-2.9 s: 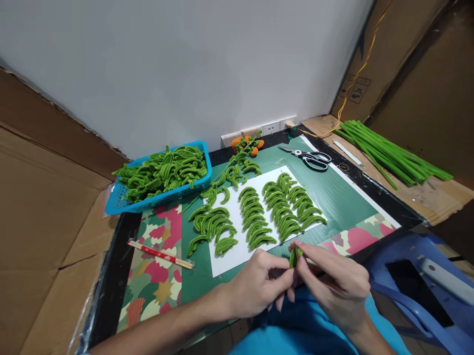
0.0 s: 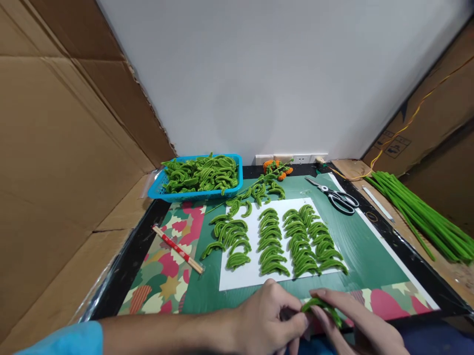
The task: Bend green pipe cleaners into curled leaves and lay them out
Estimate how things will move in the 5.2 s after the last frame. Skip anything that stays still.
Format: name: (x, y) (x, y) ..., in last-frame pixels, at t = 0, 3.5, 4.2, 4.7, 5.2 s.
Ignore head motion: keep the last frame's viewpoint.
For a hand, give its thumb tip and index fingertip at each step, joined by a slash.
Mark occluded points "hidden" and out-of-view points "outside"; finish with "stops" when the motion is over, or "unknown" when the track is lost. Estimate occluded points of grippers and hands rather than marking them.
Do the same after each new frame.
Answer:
curled green pipe cleaner leaf: (323, 307) (375, 254) stops
long green pipe cleaner: hidden (335, 309) (331, 257) (327, 263) (333, 258)
left hand: (318, 323)/(294, 345) (311, 263)/(315, 293) (314, 264)/(310, 288) (321, 285)/(324, 329) (322, 294)/(322, 316)

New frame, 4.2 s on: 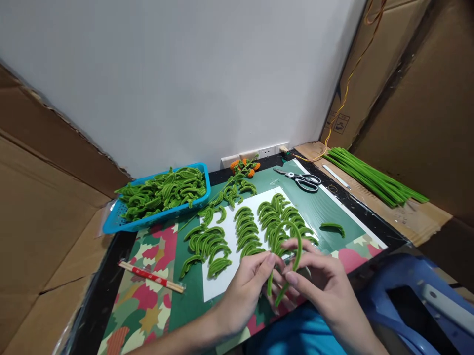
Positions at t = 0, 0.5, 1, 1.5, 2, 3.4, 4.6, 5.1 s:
long green pipe cleaner: (296, 242) (294, 248) (300, 241) (295, 243) (294, 244) (290, 251) (301, 257) (300, 262)
left hand: (282, 253)/(286, 275) (288, 270)/(301, 307) (293, 277)/(300, 296) (297, 291)/(296, 319) (291, 283)/(301, 317) (288, 297)/(291, 326) (293, 303)/(301, 334) (298, 309)/(304, 343)
right hand: (285, 271)/(283, 275) (287, 268)/(287, 273) (292, 255)/(293, 259) (292, 261)/(290, 260) (291, 254)/(290, 248) (298, 219)/(294, 214) (322, 220)/(310, 211) (314, 219)/(307, 218)

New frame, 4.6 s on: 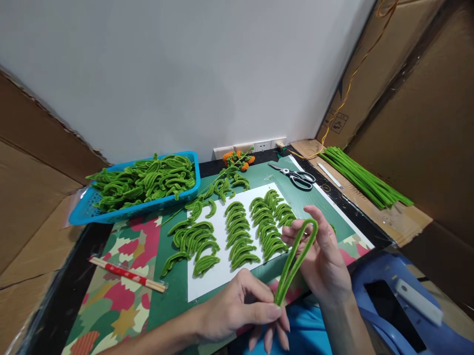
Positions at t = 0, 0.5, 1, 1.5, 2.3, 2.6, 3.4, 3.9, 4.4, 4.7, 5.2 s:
long green pipe cleaner: (295, 259) (294, 264) (294, 261) (270, 280) (265, 314) (257, 286) (292, 266) (291, 270) (293, 257) (290, 258) (287, 268)
black and white scissors: (295, 177) (295, 177) (295, 177) (295, 177) (290, 175) (299, 177) (360, 242) (350, 246) stops
left hand: (285, 308)/(290, 339) (289, 314)/(293, 347) (291, 313)/(293, 345) (280, 278)/(292, 291) (281, 292)/(287, 305) (273, 253)/(268, 275) (302, 214)/(302, 243) (311, 224)/(309, 245) (326, 236)/(306, 226) (316, 231)/(306, 237) (323, 237)/(311, 242)
right hand: (321, 222)/(307, 211) (311, 219)/(303, 219) (307, 217)/(301, 218) (281, 238)/(277, 238) (293, 182)/(293, 173) (305, 185)/(298, 168) (354, 250)/(362, 224) (347, 251)/(356, 231) (351, 251)/(361, 231) (350, 251)/(359, 230) (346, 251)/(350, 228)

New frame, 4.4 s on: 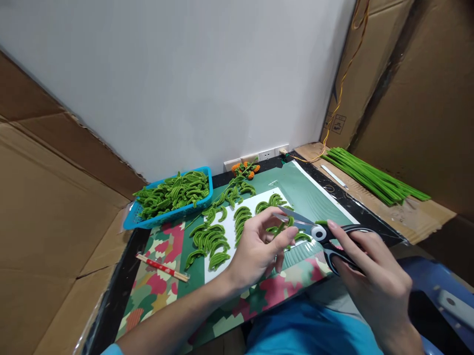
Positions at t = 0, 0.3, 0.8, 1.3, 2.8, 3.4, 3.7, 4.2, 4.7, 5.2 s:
long green pipe cleaner: (277, 247) (275, 247) (272, 255) hidden hidden hidden hidden (295, 261) (290, 291) (277, 292)
short green pipe cleaner piece: hidden hidden hidden hidden hidden hidden hidden (285, 261) (265, 269) (268, 255)
black and white scissors: (326, 237) (326, 236) (324, 237) (318, 241) (316, 245) (315, 238) (337, 232) (347, 205) (337, 199) (335, 199)
left hand: (302, 228)/(292, 222) (295, 224)/(292, 231) (301, 229)/(297, 236) (309, 235)/(297, 236) (308, 236)/(302, 250) (305, 231)/(299, 251) (294, 222)/(292, 236) (297, 261)/(297, 279) (280, 271)/(289, 267) (273, 255)/(284, 252)
right hand: (337, 244)/(333, 222) (337, 244)/(332, 222) (333, 244)/(326, 221) (326, 248)/(322, 225) (325, 250)/(317, 227) (327, 245)/(317, 225) (345, 239)/(336, 216) (359, 216)/(351, 201) (348, 209)/(343, 196) (343, 207)/(337, 197)

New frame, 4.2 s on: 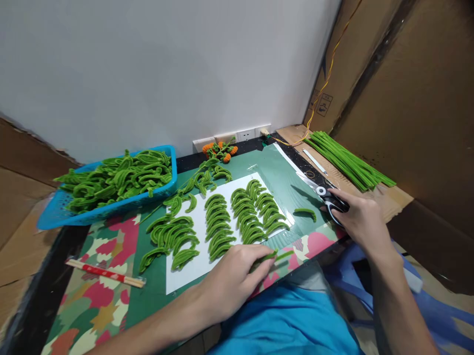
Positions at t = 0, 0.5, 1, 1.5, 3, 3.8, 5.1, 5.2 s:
long green pipe cleaner: (271, 257) (265, 292) (251, 295) (237, 279) (255, 269) (251, 267) (259, 264) (260, 263)
short green pipe cleaner piece: (261, 259) (238, 271) (241, 254) (210, 251) hidden (250, 257) stops
black and white scissors: (325, 194) (316, 189) (313, 188) (314, 193) stops
left hand: (274, 259)/(273, 276) (254, 271)/(265, 264) (247, 254)/(260, 248) (230, 223)/(233, 225) (261, 272)/(258, 293) (256, 267)/(249, 279) (257, 270)/(258, 290) (256, 269)/(260, 287)
right hand: (335, 205)/(329, 190) (325, 198)/(321, 184) (320, 196)/(315, 186) (237, 308)/(226, 277) (262, 269)/(258, 278) (261, 266)/(254, 275) (266, 254)/(266, 267) (265, 255)/(265, 267)

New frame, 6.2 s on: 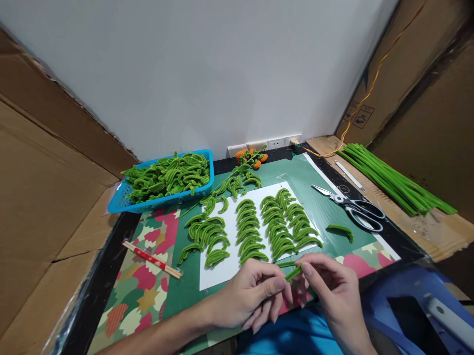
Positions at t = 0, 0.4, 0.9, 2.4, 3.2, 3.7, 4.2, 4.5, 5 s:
long green pipe cleaner: (292, 275) (288, 280) (293, 277) (305, 284) (302, 279) (299, 280) (302, 277) (306, 279) (311, 265)
left hand: (290, 279)/(287, 304) (289, 275)/(288, 304) (293, 278)/(290, 311) (292, 289)/(274, 323) (298, 295)/(273, 328) (298, 294)/(277, 330) (299, 293)/(279, 329) (299, 297)/(281, 331) (294, 282)/(287, 310)
right hand: (299, 265)/(292, 267) (296, 272)/(293, 266) (304, 267)/(304, 262) (330, 275)/(328, 268) (320, 261)/(320, 255) (318, 259)/(313, 258) (317, 260)/(316, 255) (324, 260)/(323, 256) (317, 259)/(312, 254)

